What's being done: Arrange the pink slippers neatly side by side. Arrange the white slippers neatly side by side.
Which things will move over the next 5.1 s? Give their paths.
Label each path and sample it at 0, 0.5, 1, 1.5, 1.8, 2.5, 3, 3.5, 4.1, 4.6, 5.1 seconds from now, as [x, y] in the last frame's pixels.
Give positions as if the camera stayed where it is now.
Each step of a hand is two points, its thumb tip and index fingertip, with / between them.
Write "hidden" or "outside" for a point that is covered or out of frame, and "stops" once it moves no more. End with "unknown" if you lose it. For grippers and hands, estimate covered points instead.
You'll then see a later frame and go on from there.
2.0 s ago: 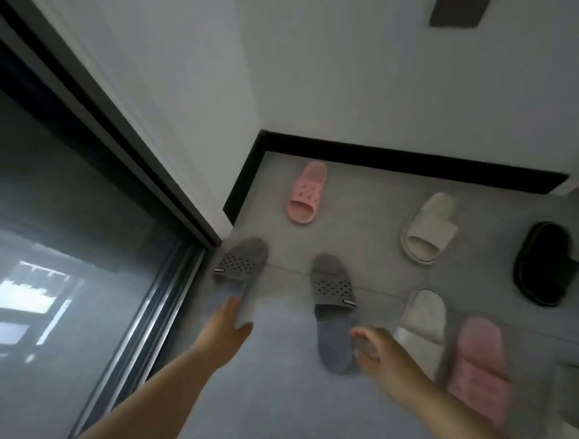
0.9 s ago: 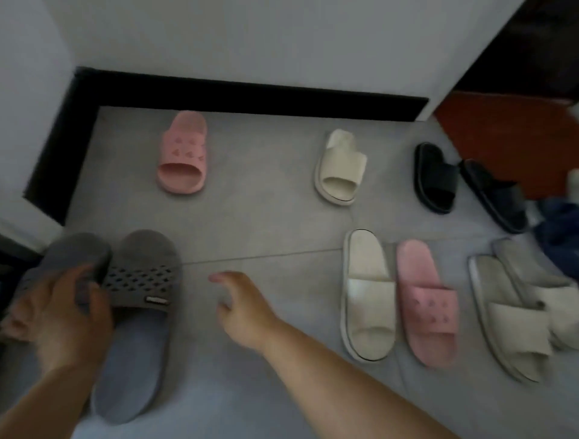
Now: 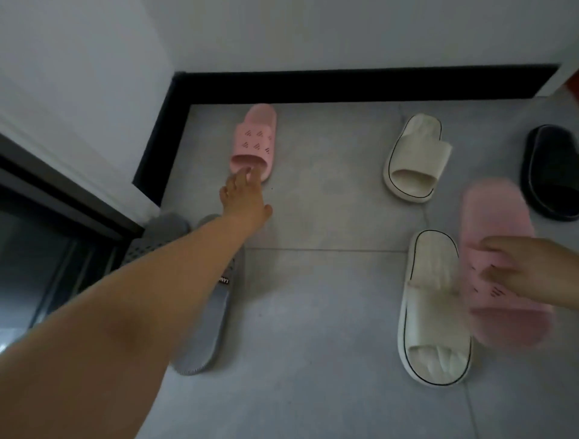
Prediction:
pink slipper: [253, 143] [256, 144] [255, 151] [293, 238] [306, 298] [288, 296] stops
pink slipper: [502, 262] [343, 259] [344, 260] [364, 313] [370, 322] [349, 332] [340, 322] [343, 314] stops
white slipper with black trim: [417, 158] [417, 158] [417, 158] [417, 158] [417, 158] [417, 158] [417, 158] [417, 158] [417, 158] [418, 176] [459, 263]
white slipper with black trim: [434, 308] [434, 308] [434, 308] [434, 308] [434, 308] [437, 312] [505, 328] [534, 326] [535, 323] [534, 332] [525, 324]
left hand: [268, 205]/[254, 165] [265, 168]/[257, 120] [268, 179]/[254, 140] [295, 268]/[305, 204] [302, 336]/[320, 273] [360, 366]/[371, 289] [351, 363]/[386, 292] [513, 344]/[502, 278] [510, 350]/[517, 299] [507, 345]/[497, 287] [513, 400]/[525, 351]
right hand: [479, 273]/[468, 247] [332, 251]/[322, 237] [329, 254]/[323, 239] [336, 317]/[341, 288] [343, 329]/[346, 297] [417, 325]/[438, 277] [510, 330]/[487, 307] [502, 247]/[490, 228] [429, 189]/[417, 162] [447, 210]/[424, 186] [490, 310]/[464, 272]

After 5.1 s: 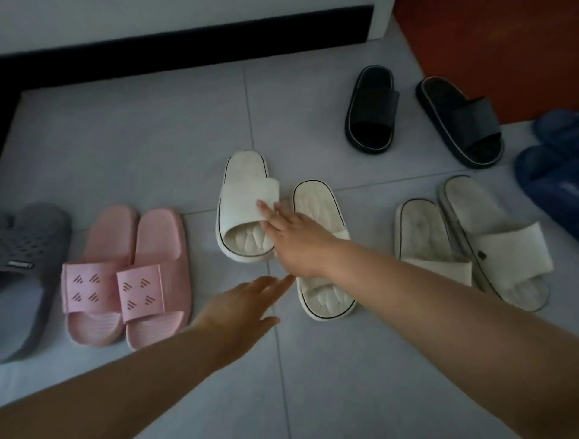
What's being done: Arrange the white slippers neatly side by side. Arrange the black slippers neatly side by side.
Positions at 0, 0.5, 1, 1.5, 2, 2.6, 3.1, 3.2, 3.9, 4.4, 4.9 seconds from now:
white slipper with black trim: [247, 205] [245, 244] [280, 255] [359, 196] stops
white slipper with black trim: [323, 250] [323, 250] [339, 260] [380, 209] stops
worn off-white slipper: [430, 253] [430, 285] [443, 282] [429, 269] [369, 260] [359, 252] [349, 241] [348, 241] [358, 245] [364, 232] [364, 232]
worn off-white slipper: [496, 244] [496, 244] [529, 246] [487, 247] [424, 240] [409, 241] [396, 234] [395, 234] [393, 245] stops
black slipper with white trim: [372, 110] [372, 110] [372, 110] [372, 110] [372, 110] [372, 110] [372, 110] [381, 121] [494, 213] [496, 220] [468, 224]
black slipper with white trim: [461, 121] [461, 121] [461, 121] [461, 121] [461, 121] [452, 126] [409, 129] [416, 135] [523, 210] [516, 208] [524, 213]
left hand: [280, 315]/[294, 272] [289, 282]/[287, 218] [344, 285]/[343, 222] [439, 306]/[445, 231] [376, 290]/[399, 216] [402, 276]/[389, 227] [386, 259]/[372, 223] [386, 259]/[372, 223] [414, 281]/[374, 233] [474, 231]/[447, 194] outside
right hand: [279, 243]/[259, 213] [415, 321]/[383, 301] [505, 310]/[473, 257] [491, 262]/[459, 248] [422, 255]/[397, 234] [442, 141]/[429, 97] [393, 131]/[392, 107] [399, 131]/[402, 110] [525, 233]/[532, 211] [573, 267]/[552, 218] outside

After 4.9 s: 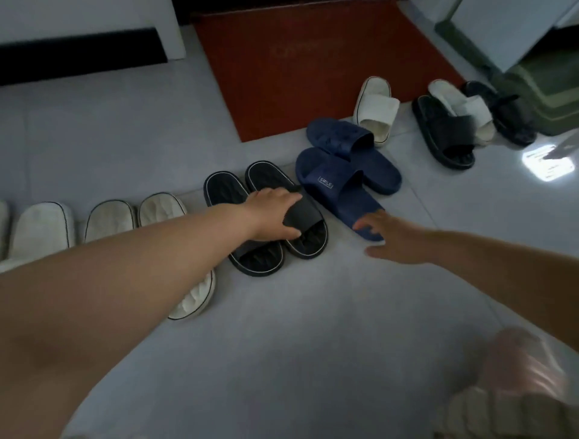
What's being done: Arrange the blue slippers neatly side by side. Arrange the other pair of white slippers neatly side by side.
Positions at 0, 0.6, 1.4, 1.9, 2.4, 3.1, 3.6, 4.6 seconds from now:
black slipper with white trim: [242, 224] [211, 235] [211, 235] [211, 235] [211, 235] [211, 235] hidden hidden
black slipper with white trim: [289, 208] [274, 199] stops
navy blue slipper: [340, 193] [346, 191] [345, 183] [329, 188] stops
navy blue slipper: [354, 154] [361, 155] [376, 175] [368, 180] [363, 169] stops
white quilted slipper: [375, 110] [375, 110] [375, 110] [399, 121] [439, 134] [424, 137] [429, 131] [428, 136]
white quilted slipper: [464, 110] [464, 110] [464, 110] [464, 110] [464, 110] [464, 110] [458, 111] [432, 147]
black quilted slipper: [443, 132] [443, 132] [443, 132] [443, 132] [443, 132] [435, 136] [494, 95] [469, 129]
left hand: [301, 233]/[301, 190] [345, 195]/[338, 173] [384, 180]/[384, 144] [373, 189]/[373, 144] [413, 181]/[413, 134] [430, 163]/[414, 129] [480, 118]/[471, 93] [445, 148]/[428, 128]
right hand: [362, 252]/[353, 225] [376, 156]/[359, 139] [408, 144]/[396, 131] [405, 144]/[400, 106] [492, 182]/[461, 150] [465, 146]/[450, 111] [529, 112]/[519, 76] [515, 137]/[501, 99]

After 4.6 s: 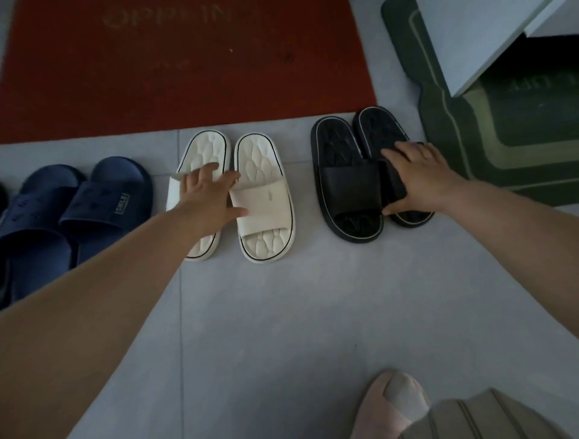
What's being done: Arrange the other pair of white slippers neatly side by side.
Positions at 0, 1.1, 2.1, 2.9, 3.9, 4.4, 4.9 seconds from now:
white quilted slipper: [199, 193] [206, 202] [206, 201] [207, 202] [205, 202] [210, 227] [279, 197]
white quilted slipper: [262, 197] [262, 199] [261, 199] [261, 201] [262, 199] [265, 202] [210, 184]
black quilted slipper: [346, 178] [367, 184] [410, 160] [413, 179] [407, 167] [413, 163] [413, 163]
black quilted slipper: [394, 166] [419, 178] [370, 199] [358, 180] [356, 181] [365, 178] [365, 178]
left hand: [246, 210]/[237, 174] [248, 221]/[240, 184] [235, 211]/[238, 181] [236, 211]/[236, 186] [232, 210]/[236, 183] [243, 230]/[242, 202] [259, 177]/[253, 181]
right hand: [380, 213]/[382, 146] [409, 176]/[381, 171] [391, 190]/[401, 169] [383, 170]/[391, 165] [387, 160]/[399, 171] [347, 211]/[360, 223] [316, 182]/[318, 180]

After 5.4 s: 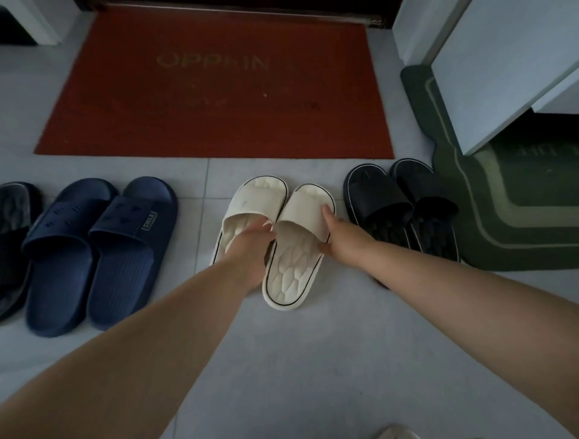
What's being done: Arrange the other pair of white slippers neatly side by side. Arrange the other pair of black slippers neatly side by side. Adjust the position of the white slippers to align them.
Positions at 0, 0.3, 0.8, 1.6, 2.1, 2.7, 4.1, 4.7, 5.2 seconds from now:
black slipper with white trim: hidden hidden hidden outside outside outside [22, 238] stops
black slipper with white trim: [14, 246] [14, 246] [14, 246] [14, 246] [14, 246] [14, 246] outside stops
navy blue slipper: [66, 255] [66, 255] [66, 255] [65, 255] [123, 238] [130, 231] stops
navy blue slipper: [132, 249] [132, 249] [132, 249] [120, 253] [180, 236] [180, 224] stops
white quilted slipper: [298, 244] [303, 229] [303, 227] [298, 217] stops
left hand: [274, 234]/[280, 228] [270, 234]/[271, 208] [262, 233]/[282, 206] [25, 254]/[36, 207] [74, 233]/[94, 196] outside outside outside outside
right hand: [313, 243]/[323, 201] [319, 220]/[326, 188] [324, 220]/[324, 189] [88, 278]/[121, 270] [141, 224]/[160, 224] outside/[28, 283] [6, 272]/[53, 248] outside outside

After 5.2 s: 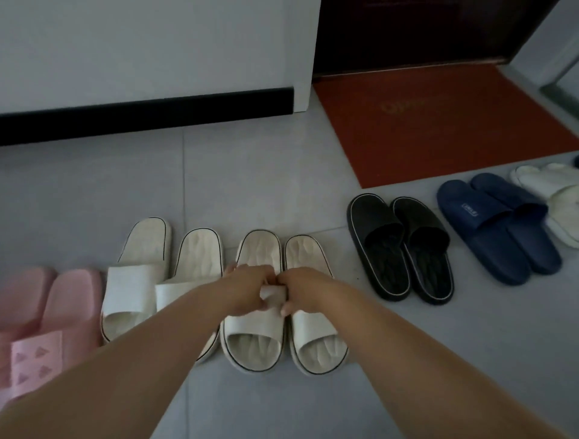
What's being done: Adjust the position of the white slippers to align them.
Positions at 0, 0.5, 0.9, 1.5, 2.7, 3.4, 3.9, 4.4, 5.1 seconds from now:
white slipper with black trim: [136, 279] [136, 279] [136, 279] [136, 279] [136, 279] [138, 288] [165, 295] [190, 297] [206, 294]
white slipper with black trim: [192, 290] [192, 290] [192, 290] [192, 290] [192, 290] [197, 305] [141, 377] [133, 304] [161, 307]
worn off-white slipper: [254, 301] [322, 264] [319, 268] [316, 272] [327, 260] [289, 268] stops
worn off-white slipper: [313, 304] [275, 284] [271, 262] [271, 263] [277, 268] [250, 275] stops
left hand: [268, 302]/[273, 280] [240, 251]/[244, 219] [243, 270]/[240, 235] [254, 258]/[238, 224] [257, 265]/[250, 240] [127, 295]/[153, 278] [100, 278]/[115, 261] [132, 305]/[130, 245] [156, 291]/[165, 248]
right hand: [279, 311]/[275, 287] [288, 263]/[293, 265] [291, 278]/[292, 269] [322, 286]/[310, 259] [351, 257]/[326, 229] [151, 316]/[155, 260] [132, 325]/[151, 324] [146, 288]/[147, 289] [187, 295]/[174, 296]

